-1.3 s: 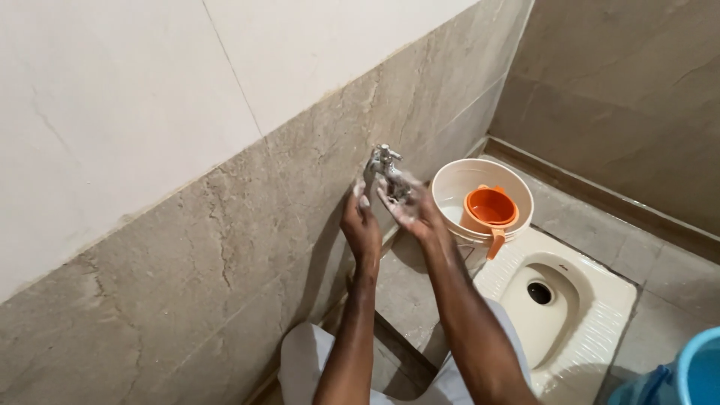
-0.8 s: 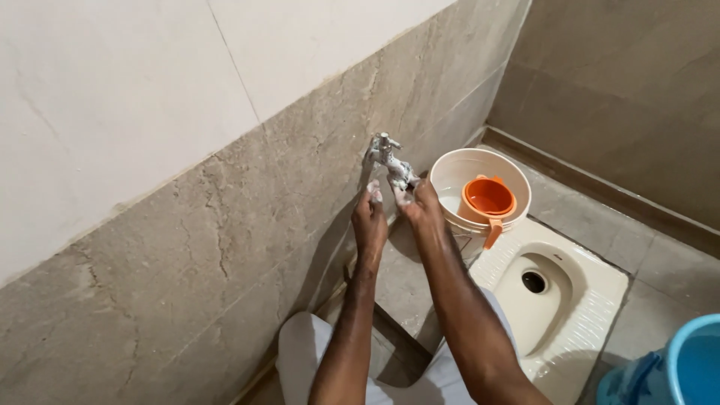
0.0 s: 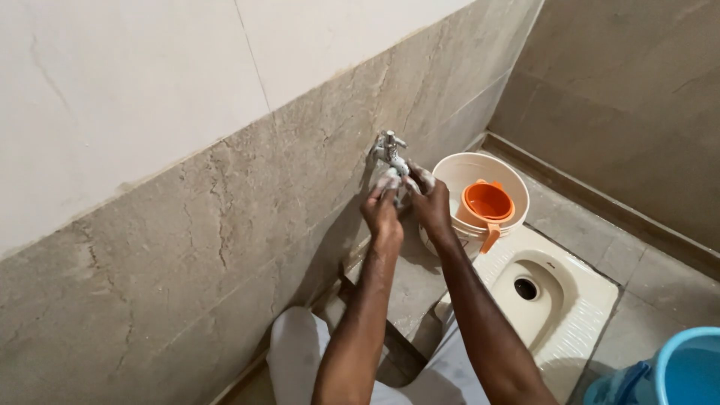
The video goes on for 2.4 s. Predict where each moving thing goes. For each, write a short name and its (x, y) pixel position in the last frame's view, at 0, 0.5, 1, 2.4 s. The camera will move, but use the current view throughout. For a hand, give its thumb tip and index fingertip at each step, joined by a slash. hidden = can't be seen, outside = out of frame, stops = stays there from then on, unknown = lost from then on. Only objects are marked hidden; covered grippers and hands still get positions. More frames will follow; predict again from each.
soapy steel wool scrubber: (395, 183) (389, 172) (380, 165) (373, 154)
left hand: (393, 184)/(388, 174) (388, 175)/(380, 165) (377, 167)/(372, 155) (387, 153)/(367, 141)

